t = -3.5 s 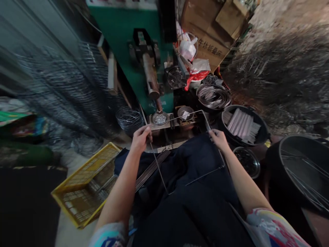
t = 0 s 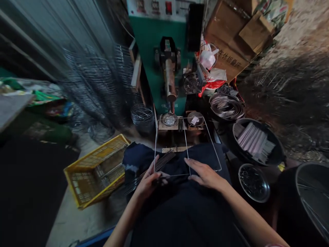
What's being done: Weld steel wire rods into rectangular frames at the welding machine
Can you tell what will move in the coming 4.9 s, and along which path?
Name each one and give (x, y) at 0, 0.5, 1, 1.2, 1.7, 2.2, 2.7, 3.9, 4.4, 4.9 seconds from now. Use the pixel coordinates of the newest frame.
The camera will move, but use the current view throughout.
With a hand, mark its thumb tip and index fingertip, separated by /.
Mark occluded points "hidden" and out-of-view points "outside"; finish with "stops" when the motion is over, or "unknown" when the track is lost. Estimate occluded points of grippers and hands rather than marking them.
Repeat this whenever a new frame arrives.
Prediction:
rectangular steel wire frame: (186, 146) (181, 141) (189, 150) (188, 145) (180, 141) (169, 139) (169, 143) (177, 142) (172, 140) (171, 138)
straight steel wire rod: (187, 146) (182, 138) (212, 135) (213, 129) (217, 111) (190, 106) (183, 127) hidden hidden hidden
left hand: (162, 172)/(157, 157) (162, 175)/(156, 158) (163, 170)/(163, 158) (158, 157)/(164, 155) (152, 153)/(156, 149) (147, 153)/(146, 151) (148, 149)/(149, 154) (155, 152)/(156, 154) (178, 144)/(177, 137) (182, 141)/(179, 142)
right hand: (190, 178)/(185, 159) (188, 173)/(183, 156) (216, 130)/(219, 123) (218, 126)/(216, 122) (203, 139)/(207, 124) (188, 138)/(189, 130) (187, 145)/(192, 145) (199, 135)/(201, 136) (193, 135)/(195, 135) (197, 132)/(200, 133)

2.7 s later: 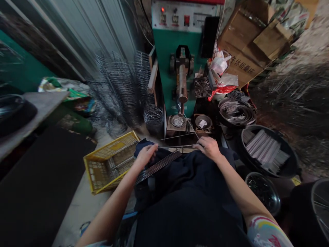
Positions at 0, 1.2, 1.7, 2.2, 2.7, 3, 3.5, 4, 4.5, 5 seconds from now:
rectangular steel wire frame: (177, 141) (184, 140) (180, 138) (179, 136) (175, 136) (175, 138) (177, 138) (184, 151) (189, 153) (197, 157)
straight steel wire rod: (191, 128) hidden hidden hidden hidden hidden (205, 136) (200, 150) (202, 148) (215, 150)
left hand: (158, 145)/(158, 149) (164, 148)/(165, 150) (185, 142)/(185, 136) (190, 140)/(186, 141) (181, 136)/(182, 136) (179, 139)/(179, 136) (151, 146)/(150, 137) (157, 150)/(155, 140) (158, 147)/(153, 138) (158, 148)/(160, 148)
right hand: (194, 145)/(198, 145) (206, 136)/(208, 137) (201, 135)/(203, 135) (204, 133)/(207, 134) (199, 132)/(204, 134) (196, 136)/(201, 139) (203, 143)/(208, 145) (207, 163)/(212, 166) (215, 163)/(220, 165) (233, 165)/(237, 164)

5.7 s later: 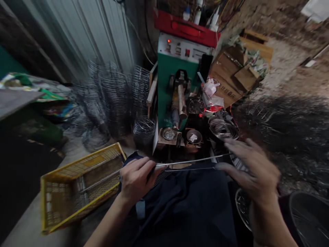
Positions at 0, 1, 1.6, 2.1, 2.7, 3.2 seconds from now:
rectangular steel wire frame: (185, 165) (186, 169) (180, 174) (174, 173) (167, 175) (171, 174)
straight steel wire rod: hidden (193, 145) (192, 155) (184, 158) (181, 160) (183, 166)
left hand: (162, 166)/(154, 171) (177, 171)/(169, 178) (154, 176)/(154, 168) (152, 173)/(152, 167) (145, 169)/(145, 161) (148, 168)/(143, 159)
right hand: (220, 163)/(225, 148) (201, 164)/(206, 163) (206, 172)/(211, 173) (195, 176)/(201, 175) (188, 184)/(193, 182) (193, 183)/(194, 182)

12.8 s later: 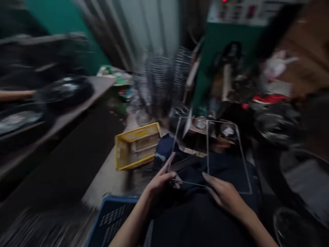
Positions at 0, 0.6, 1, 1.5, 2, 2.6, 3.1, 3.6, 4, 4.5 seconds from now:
rectangular steel wire frame: (210, 152) (221, 156) (221, 158) (219, 157) (220, 155) (221, 154) (220, 153) (221, 154) (221, 151) (219, 107)
straight steel wire rod: (208, 150) (221, 153) (221, 155) (219, 155) (219, 153) (220, 153) (221, 152) (222, 154) (222, 151) (217, 107)
left hand: (178, 173)/(174, 156) (190, 173)/(183, 155) (190, 175)/(184, 158) (188, 179)/(184, 161) (187, 177)/(181, 157) (188, 176)/(181, 157) (189, 176)/(183, 156) (192, 178)/(183, 157) (191, 174)/(184, 155) (197, 126)/(190, 114)
right hand: (212, 189)/(203, 177) (220, 193)/(214, 176) (220, 195)/(213, 178) (219, 198)/(212, 180) (220, 195)/(212, 178) (220, 194)/(212, 177) (220, 193)/(213, 176) (223, 194)/(215, 177) (221, 187)/(214, 173) (224, 130)/(225, 122)

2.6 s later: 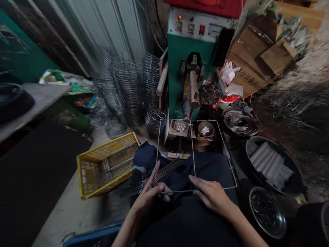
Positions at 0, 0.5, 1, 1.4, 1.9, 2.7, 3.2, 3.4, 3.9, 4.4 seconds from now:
rectangular steel wire frame: (194, 154) (194, 152) (195, 153) (194, 150) (187, 110) (185, 103) (184, 103) (185, 106) (190, 144) (191, 155)
straight steel wire rod: (193, 152) (194, 152) (195, 153) (195, 150) (186, 110) (184, 103) (185, 103) (185, 106) (190, 144) (192, 157)
left hand: (164, 185)/(156, 165) (166, 184)/(159, 164) (168, 185)/(159, 165) (168, 181)/(160, 162) (169, 131)/(162, 119) (167, 121)/(161, 112) (167, 121)/(163, 112) (166, 126)/(162, 116) (165, 170)/(158, 156) (166, 184)/(162, 164)
right hand: (198, 192)/(189, 178) (198, 191)/(190, 177) (200, 192)/(192, 177) (198, 185)/(191, 173) (196, 130)/(195, 122) (193, 119)/(193, 114) (192, 121)/(193, 115) (193, 126)/(194, 121) (209, 162)/(207, 158) (222, 163)/(219, 162)

